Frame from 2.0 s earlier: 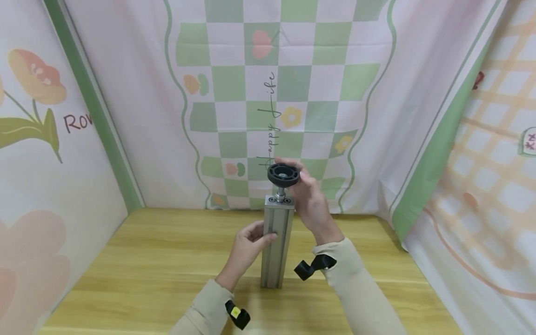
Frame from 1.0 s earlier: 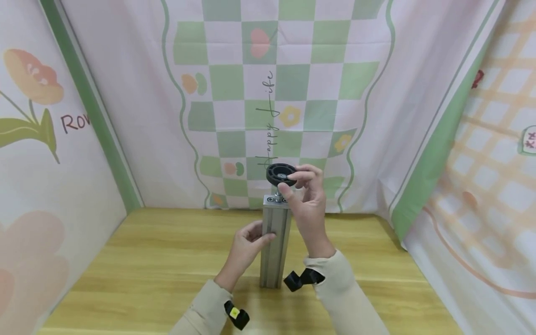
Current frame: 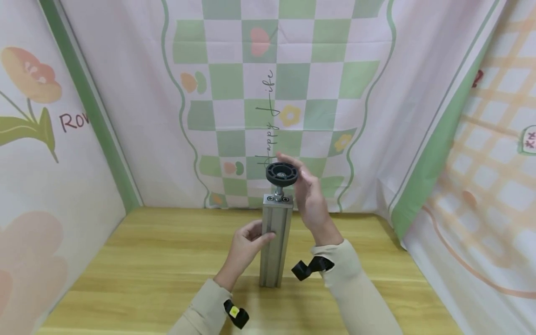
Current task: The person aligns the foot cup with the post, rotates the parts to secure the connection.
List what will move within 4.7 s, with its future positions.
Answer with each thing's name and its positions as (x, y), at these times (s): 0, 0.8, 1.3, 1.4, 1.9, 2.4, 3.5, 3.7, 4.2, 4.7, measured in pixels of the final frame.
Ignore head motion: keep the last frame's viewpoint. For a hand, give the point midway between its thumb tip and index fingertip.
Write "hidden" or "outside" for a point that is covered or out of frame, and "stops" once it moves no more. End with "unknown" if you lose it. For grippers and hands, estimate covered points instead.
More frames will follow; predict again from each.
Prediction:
right hand: (302, 163) (304, 175) (294, 181) (292, 182) (296, 168) (300, 166) (292, 184) (298, 178) (303, 167) (305, 172)

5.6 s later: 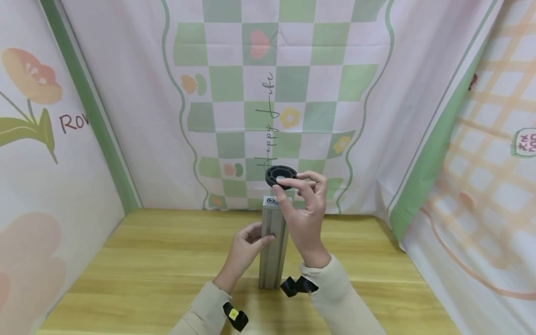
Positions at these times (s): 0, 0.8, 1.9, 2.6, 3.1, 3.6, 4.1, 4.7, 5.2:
right hand: (288, 185) (303, 166) (293, 185) (305, 169) (301, 170) (304, 181) (296, 188) (304, 168) (301, 168)

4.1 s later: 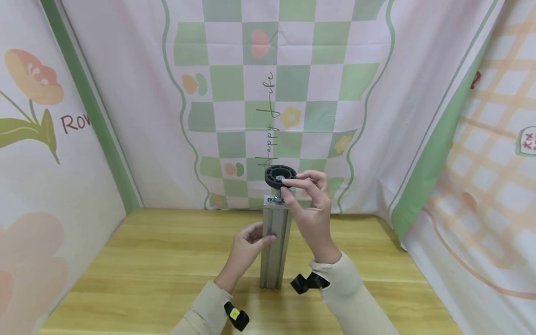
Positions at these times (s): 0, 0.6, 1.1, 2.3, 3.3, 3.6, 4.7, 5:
right hand: (296, 188) (304, 168) (301, 168) (295, 188) (302, 166) (301, 170) (300, 171) (299, 166)

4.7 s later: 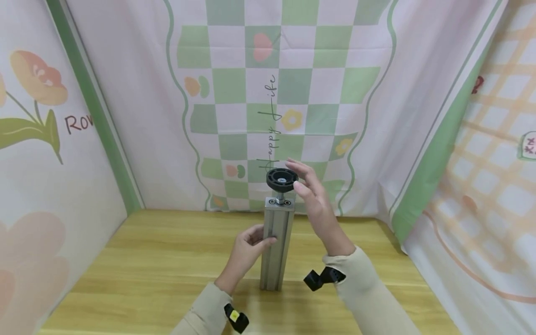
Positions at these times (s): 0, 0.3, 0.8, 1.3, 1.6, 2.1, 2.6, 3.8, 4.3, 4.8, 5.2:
right hand: (302, 173) (301, 168) (299, 169) (304, 181) (300, 186) (301, 177) (303, 169) (290, 187) (303, 166) (302, 171) (304, 178)

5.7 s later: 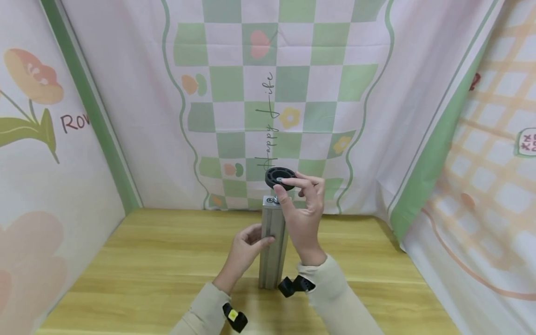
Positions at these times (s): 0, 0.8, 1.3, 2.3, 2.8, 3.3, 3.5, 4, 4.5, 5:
right hand: (289, 183) (305, 162) (297, 167) (299, 183) (288, 183) (300, 165) (298, 166) (301, 175) (291, 185) (294, 178)

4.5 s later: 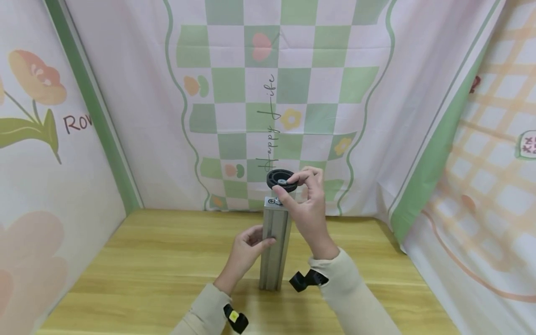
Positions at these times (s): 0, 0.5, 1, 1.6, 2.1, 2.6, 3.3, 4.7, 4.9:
right hand: (293, 186) (296, 179) (300, 167) (301, 172) (297, 186) (295, 183) (298, 171) (304, 181) (307, 171)

